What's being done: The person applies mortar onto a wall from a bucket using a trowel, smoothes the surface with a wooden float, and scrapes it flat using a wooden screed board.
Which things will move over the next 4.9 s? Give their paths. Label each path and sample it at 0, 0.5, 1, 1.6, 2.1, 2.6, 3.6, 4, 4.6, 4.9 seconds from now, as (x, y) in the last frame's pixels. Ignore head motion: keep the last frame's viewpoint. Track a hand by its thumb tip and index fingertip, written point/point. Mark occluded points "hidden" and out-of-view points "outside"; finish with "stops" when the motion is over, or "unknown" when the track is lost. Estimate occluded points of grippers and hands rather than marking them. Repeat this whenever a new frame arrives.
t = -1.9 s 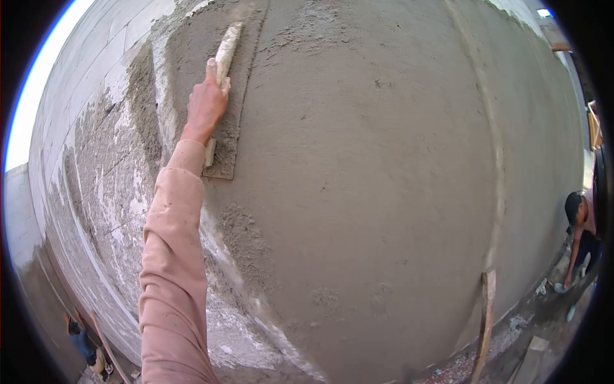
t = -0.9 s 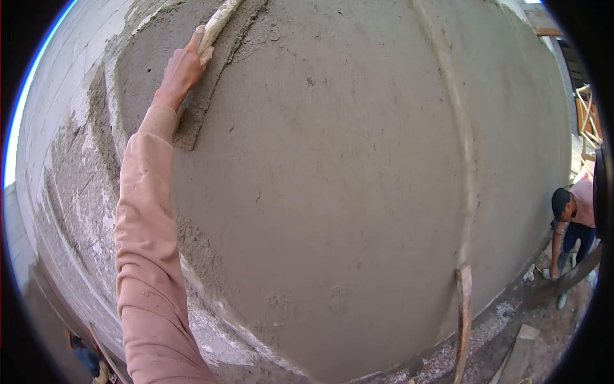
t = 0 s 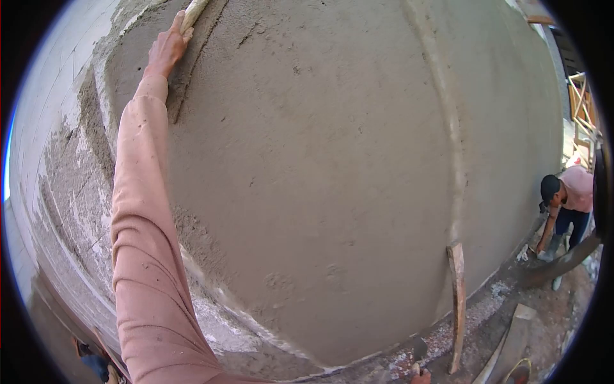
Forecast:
wooden float with pale handle: (185, 36) (204, 96) (131, 99) (127, 145) (142, 88) (143, 155) (172, 272) (149, 249) (174, 270) (172, 267)
steel trowel with wooden handle: (418, 355) (419, 360) (426, 370) outside (391, 381) outside outside outside outside outside
left hand: (190, 29)/(183, 11) (208, 90)/(203, 63) (127, 88)/(114, 83) (127, 140)/(119, 123) (142, 80)/(132, 78) unknown
right hand: (414, 372)/(416, 367) (414, 379)/(417, 373) outside/(424, 383) outside outside unknown

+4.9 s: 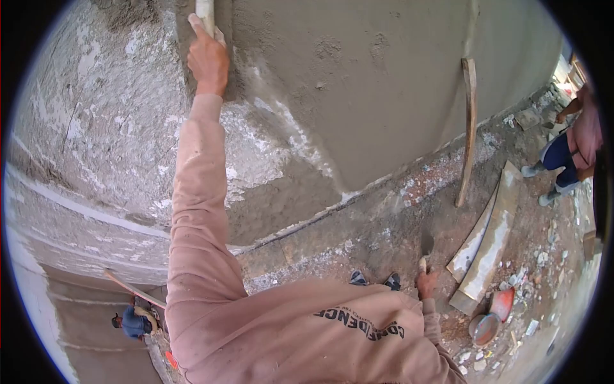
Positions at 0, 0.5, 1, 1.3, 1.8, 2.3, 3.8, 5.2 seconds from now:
wooden float with pale handle: (206, 29) (262, 212) (217, 232) (237, 227) (233, 117) (266, 104) (284, 68) (321, 86)
steel trowel with wooden handle: (426, 252) (407, 242) (209, 273) (211, 261) (196, 270) (187, 276) (183, 251) (186, 244)
left hand: (223, 31)/(197, 19) (277, 222)/(257, 217) (229, 270)/(230, 253) (232, 266)/(235, 253) (207, 261)/(216, 258) (201, 272)/(205, 271) (198, 250)/(202, 250) (196, 245)/(201, 249)
right hand: (422, 266)/(422, 268) (404, 268)/(410, 258) (232, 269)/(238, 266) (233, 255)/(246, 251) (229, 131)/(246, 126) (257, 114)/(272, 114) (274, 71)/(288, 76) (315, 82)/(321, 88)

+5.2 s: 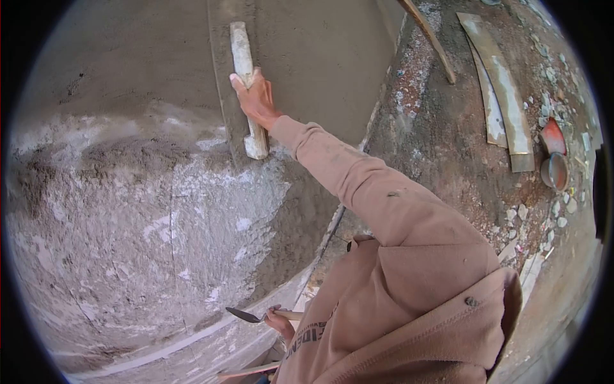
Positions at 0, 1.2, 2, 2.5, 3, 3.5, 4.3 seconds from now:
wooden float with pale handle: (244, 77) (345, 131) (345, 131) (338, 131) (330, 127) (396, 99) (396, 58)
steel trowel with wooden handle: (259, 316) (298, 285) (292, 234) hidden hidden hidden (385, 180)
left hand: (268, 309)/(275, 308) (320, 290)/(323, 297) (308, 245)/(304, 251) (290, 255)/(288, 263) (296, 243)/(296, 251) (325, 216)/(327, 225) (393, 182)/(397, 191)
right hand: (234, 79)/(246, 79) (353, 108)/(350, 115) (358, 111)/(354, 116) (354, 109)/(350, 116) (348, 105)/(344, 111) (393, 84)/(404, 88) (403, 48)/(400, 50)

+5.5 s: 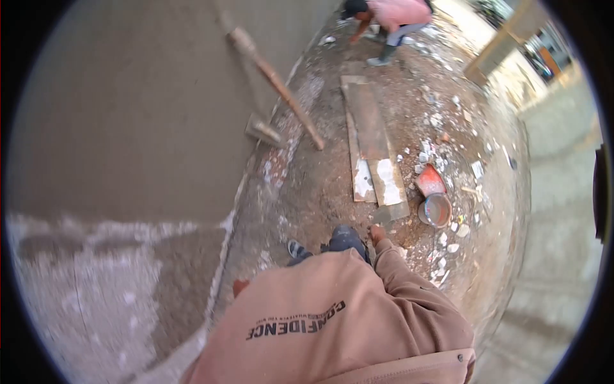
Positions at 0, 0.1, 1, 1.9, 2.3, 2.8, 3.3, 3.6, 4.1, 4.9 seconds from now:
steel trowel with wooden handle: (380, 219) (389, 233) (377, 183) (375, 130) (373, 136) (356, 137) (327, 209) (292, 240) (258, 281) outside
long wooden screed board: (280, 88) (280, 88) (280, 88) (269, 75) (301, 130) (343, 218) (309, 368) outside outside (199, 383)
left hand: (253, 279)/(249, 281) (252, 291)/(249, 294) (288, 289)/(289, 289) (252, 46)/(243, 53) (303, 96)/(286, 101) (343, 207)/(321, 212) (302, 381)/outside outside outside outside
right hand: (368, 227)/(366, 230) (378, 238)/(378, 242) (379, 202)/(382, 198) (374, 138)/(378, 140) (375, 144)/(378, 145) (362, 147)/(365, 148) (344, 211)/(340, 204) (304, 250)/(307, 244) (274, 289)/(274, 284) outside

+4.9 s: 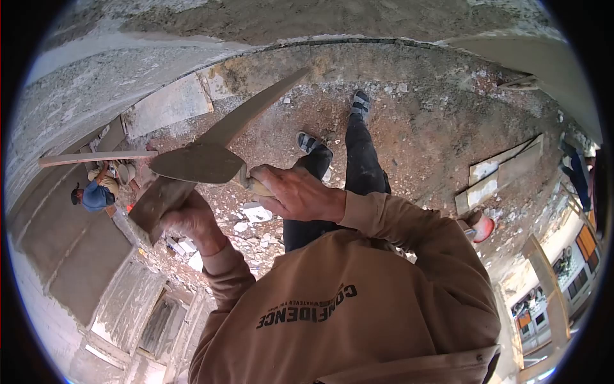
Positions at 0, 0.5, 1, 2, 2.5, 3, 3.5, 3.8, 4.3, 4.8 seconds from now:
steel trowel with wooden handle: (219, 170) (331, 91) (376, 90) (396, 56) (391, 53) (392, 52) (406, 51) (398, 51) (415, 52) (403, 51)
long wooden screed board: (223, 132) (253, 97) (274, 87) (333, 45) (336, 39) (336, 39) (349, 37) (340, 37) (352, 39) (345, 38)
left hand: (164, 227)/(148, 175) (177, 149)/(150, 137) (137, 90)/(157, 56) (258, 52)/(245, 50) (240, 51)/(248, 49) (241, 50)/(247, 48) (252, 47)/(257, 46) (240, 49)/(245, 48) (255, 45)/(260, 49) (245, 48)/(252, 46)
right hand: (265, 191)/(264, 170) (324, 106)/(327, 108) (371, 83)/(362, 82) (388, 46)/(386, 47) (386, 45)/(383, 44) (385, 44)/(382, 44) (399, 44)/(396, 44) (388, 42)/(385, 43) (405, 45)/(402, 45) (392, 42)/(390, 42)

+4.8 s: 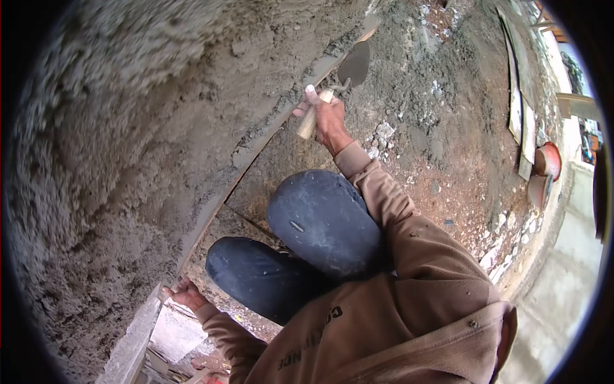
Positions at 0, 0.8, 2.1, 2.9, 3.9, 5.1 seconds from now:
steel trowel with wooden handle: (341, 84) (353, 73) (359, 67) (367, 118) (325, 125) (329, 94)
long wooden screed board: (251, 146) (259, 136) (206, 215) (248, 209) (226, 191) (236, 159)
left hand: (160, 288)/(167, 275) (162, 287)/(169, 274) (152, 297)/(154, 286) (173, 301)/(177, 289) (155, 308)/(157, 298) (158, 287)/(164, 278)
right hand: (309, 88)/(308, 92) (318, 75)/(319, 81) (331, 61)/(330, 60) (339, 123)/(337, 122) (296, 122)/(293, 117) (302, 90)/(301, 93)

